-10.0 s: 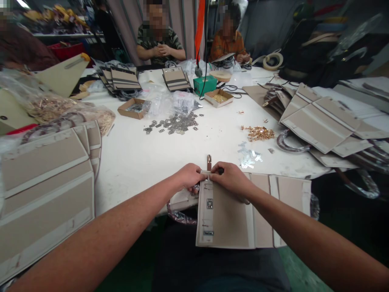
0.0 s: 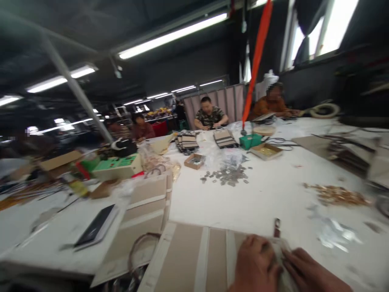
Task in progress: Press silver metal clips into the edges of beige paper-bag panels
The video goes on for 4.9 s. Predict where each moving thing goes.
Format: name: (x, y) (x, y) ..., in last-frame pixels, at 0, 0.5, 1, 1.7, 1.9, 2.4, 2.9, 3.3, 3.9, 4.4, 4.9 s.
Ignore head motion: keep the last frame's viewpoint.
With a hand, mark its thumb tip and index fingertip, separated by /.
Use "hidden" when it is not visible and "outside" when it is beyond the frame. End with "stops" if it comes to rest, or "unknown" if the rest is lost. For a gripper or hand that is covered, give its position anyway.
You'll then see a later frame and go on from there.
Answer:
silver metal clip: hidden hidden hidden hidden hidden (314, 216) (272, 235) (274, 239) (278, 240) (280, 242) (273, 237)
grey hand pressing tool: hidden hidden hidden hidden hidden hidden hidden hidden (311, 213) (296, 230) (281, 229)
left hand: (280, 269)/(276, 251) (272, 250)/(274, 238) (270, 247)/(271, 234) (274, 254)/(274, 239) (276, 256)/(275, 239) (278, 259)/(276, 242) (279, 259)/(276, 242) (278, 256)/(277, 242) (273, 242)/(274, 243) (273, 242)/(277, 241) (274, 242)/(274, 240)

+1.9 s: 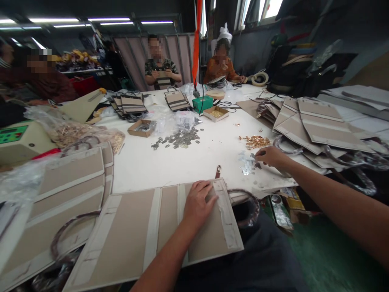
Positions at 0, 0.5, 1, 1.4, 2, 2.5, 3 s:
silver metal clip: hidden (241, 162) (213, 183) (214, 185) (217, 185) (218, 186) (213, 184)
grey hand pressing tool: hidden hidden hidden hidden (239, 160) (227, 173) (217, 176)
left hand: (215, 196)/(215, 185) (216, 198)/(215, 187) (216, 198)/(215, 187) (216, 196)/(216, 186) (213, 187)/(214, 188) stops
right hand: (256, 159)/(256, 160) (246, 164)/(243, 164) (218, 185)/(220, 188) (219, 187)/(220, 188) (232, 167)/(234, 167) (231, 151)/(237, 164) (221, 154)/(228, 169)

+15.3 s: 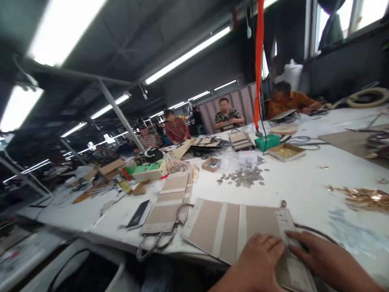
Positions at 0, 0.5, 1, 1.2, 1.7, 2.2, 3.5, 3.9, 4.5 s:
beige bag panel with white strips: (240, 234) (233, 229) stops
left hand: outside/(291, 242) (289, 254)/(285, 247) (288, 254)/(285, 245) (293, 289)/(287, 249) (292, 282)/(290, 246) (289, 275)/(288, 240) unknown

